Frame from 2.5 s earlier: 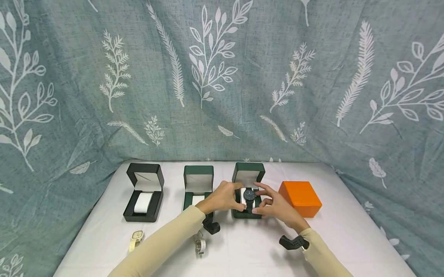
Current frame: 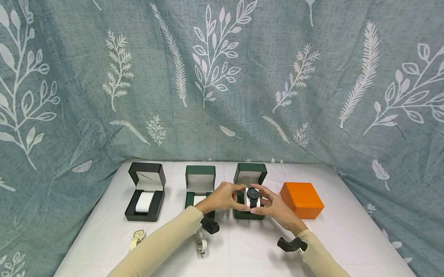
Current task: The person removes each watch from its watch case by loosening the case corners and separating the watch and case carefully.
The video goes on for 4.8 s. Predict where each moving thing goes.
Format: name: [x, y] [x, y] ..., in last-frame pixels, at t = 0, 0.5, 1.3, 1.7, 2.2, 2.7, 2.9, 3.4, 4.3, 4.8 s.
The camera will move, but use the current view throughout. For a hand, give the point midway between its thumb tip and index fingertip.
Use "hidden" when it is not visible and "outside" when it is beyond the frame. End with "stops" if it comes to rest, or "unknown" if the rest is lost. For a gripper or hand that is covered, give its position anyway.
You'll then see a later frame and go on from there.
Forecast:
black wristwatch: [253, 195] [254, 196] [258, 197] [262, 199] [265, 203] [265, 211] [265, 215] [264, 222] [259, 233] [257, 236]
right hand: [255, 194] [257, 195] [260, 196] [264, 197] [266, 200] [267, 208] [267, 211] [266, 218] [263, 227] [262, 227]

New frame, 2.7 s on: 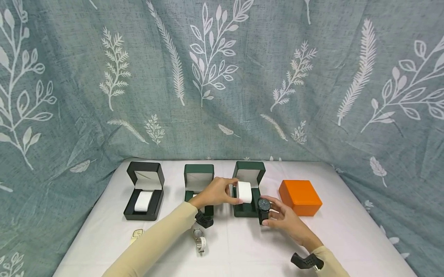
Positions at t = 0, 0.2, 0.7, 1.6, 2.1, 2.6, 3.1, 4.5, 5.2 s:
black wristwatch: [264, 209] [263, 213] [262, 220] [258, 231] [256, 234] stops
right hand: [266, 206] [265, 209] [265, 216] [261, 225] [261, 225] [262, 227] [262, 226] [267, 199] [263, 193]

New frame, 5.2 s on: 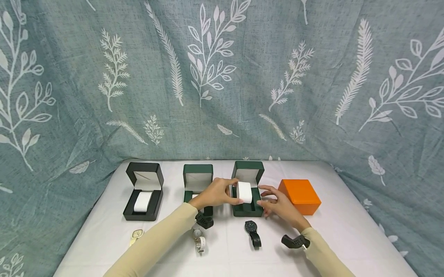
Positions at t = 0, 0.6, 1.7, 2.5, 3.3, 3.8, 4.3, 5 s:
left hand: [246, 188] [245, 188] [246, 189] [250, 192] [250, 195] [250, 194] [249, 194] [254, 191]

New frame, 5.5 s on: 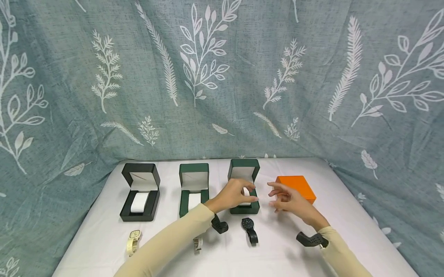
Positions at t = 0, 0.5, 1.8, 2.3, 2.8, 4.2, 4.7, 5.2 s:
left hand: [261, 192] [271, 195] [285, 194] [287, 195] [288, 195] [286, 194] [288, 196] [289, 197]
right hand: [272, 191] [286, 189] [309, 191] [309, 192] [308, 192] [306, 188] stops

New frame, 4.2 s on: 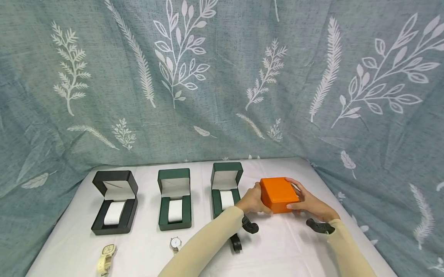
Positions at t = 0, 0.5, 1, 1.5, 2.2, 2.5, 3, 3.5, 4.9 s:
right hand: [290, 189] [290, 190] [290, 188] [290, 183] [290, 177] [289, 174] stops

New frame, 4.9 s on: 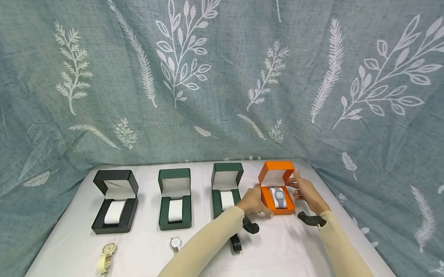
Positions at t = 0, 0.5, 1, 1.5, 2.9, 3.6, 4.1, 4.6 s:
right hand: [293, 175] [291, 185] [291, 192] stops

